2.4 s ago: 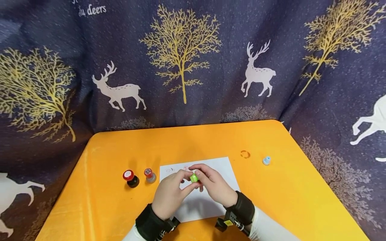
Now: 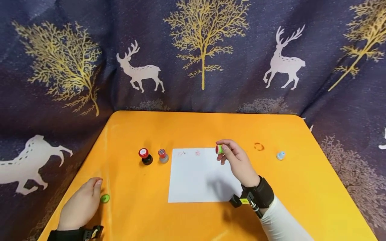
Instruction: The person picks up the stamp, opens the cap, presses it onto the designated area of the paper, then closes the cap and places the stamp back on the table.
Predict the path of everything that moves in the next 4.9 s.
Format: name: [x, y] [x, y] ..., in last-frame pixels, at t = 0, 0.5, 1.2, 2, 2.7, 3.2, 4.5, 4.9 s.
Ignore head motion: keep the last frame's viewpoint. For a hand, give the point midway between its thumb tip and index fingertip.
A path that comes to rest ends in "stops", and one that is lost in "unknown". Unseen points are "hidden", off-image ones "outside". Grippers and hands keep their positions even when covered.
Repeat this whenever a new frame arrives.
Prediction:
small green stamp: [220, 149] [216, 150] [221, 151] [220, 153] [225, 149] [230, 146] [216, 149] [221, 147]
green stamp cap: [105, 198] [105, 197] [123, 189] [141, 180] [144, 177] stops
left hand: [100, 181] [102, 192] [113, 190] [140, 176] [151, 173] [197, 184] [201, 187] [201, 186]
right hand: [219, 147] [216, 148] [220, 147] [218, 149] [224, 146] [229, 142] [214, 152] [222, 147]

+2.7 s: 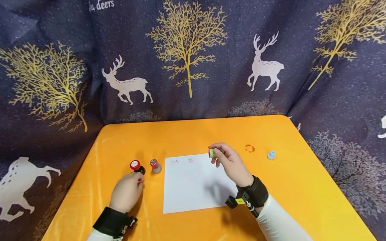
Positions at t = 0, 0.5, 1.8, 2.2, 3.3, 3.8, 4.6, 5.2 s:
small green stamp: [212, 153] [216, 150] [205, 154] [209, 151] [217, 153] [198, 165] stops
green stamp cap: [136, 188] [138, 186] [138, 186] [138, 186] [139, 187] [170, 176] [193, 167] [193, 172]
left hand: [143, 183] [189, 190] [193, 193] [193, 192] [138, 188] [170, 179] [194, 169] [198, 169]
right hand: [211, 150] [215, 147] [204, 157] [212, 152] [218, 151] [198, 166] [196, 166] [194, 167]

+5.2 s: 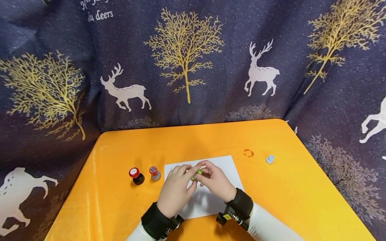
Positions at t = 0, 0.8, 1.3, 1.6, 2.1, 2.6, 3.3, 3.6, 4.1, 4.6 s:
small green stamp: [198, 173] [136, 194] stops
small light blue stamp: [270, 159] [270, 159] [270, 159] [270, 159] [270, 159] [258, 159] [242, 158] [217, 162] [205, 171] [205, 173]
light blue stamp cap: hidden hidden hidden hidden hidden hidden hidden [213, 162] [202, 172] [202, 173]
left hand: [198, 175] [137, 195] [144, 186] [178, 169] [191, 171] [195, 172] [194, 170] [193, 170] [205, 174] [203, 174]
right hand: [194, 172] [222, 146] [222, 146] [219, 148] [220, 153] [266, 153] [238, 158] [213, 162] [204, 168] [205, 168]

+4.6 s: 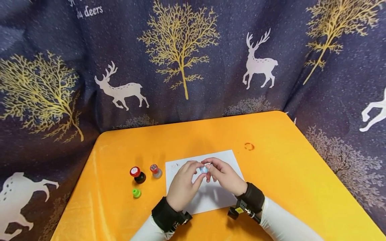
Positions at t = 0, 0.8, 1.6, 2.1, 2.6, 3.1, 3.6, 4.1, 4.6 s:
small light blue stamp: [205, 169] [213, 161] [216, 159] [216, 157] [221, 157] [221, 155] [224, 155] [222, 149] [225, 145]
light blue stamp cap: [201, 170] [163, 189] [160, 190] stops
left hand: [203, 171] [162, 192] [184, 191] [195, 199] [194, 199] [194, 198] [194, 199] [194, 199] [184, 195]
right hand: [204, 165] [211, 158] [214, 155] [214, 155] [219, 158] [220, 157] [222, 156] [222, 150] [227, 146]

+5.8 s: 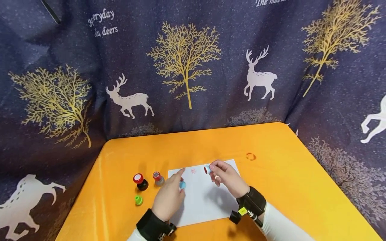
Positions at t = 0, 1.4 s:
light blue stamp cap: [182, 185] [201, 178]
left hand: [183, 181] [204, 176]
right hand: [209, 170] [204, 178]

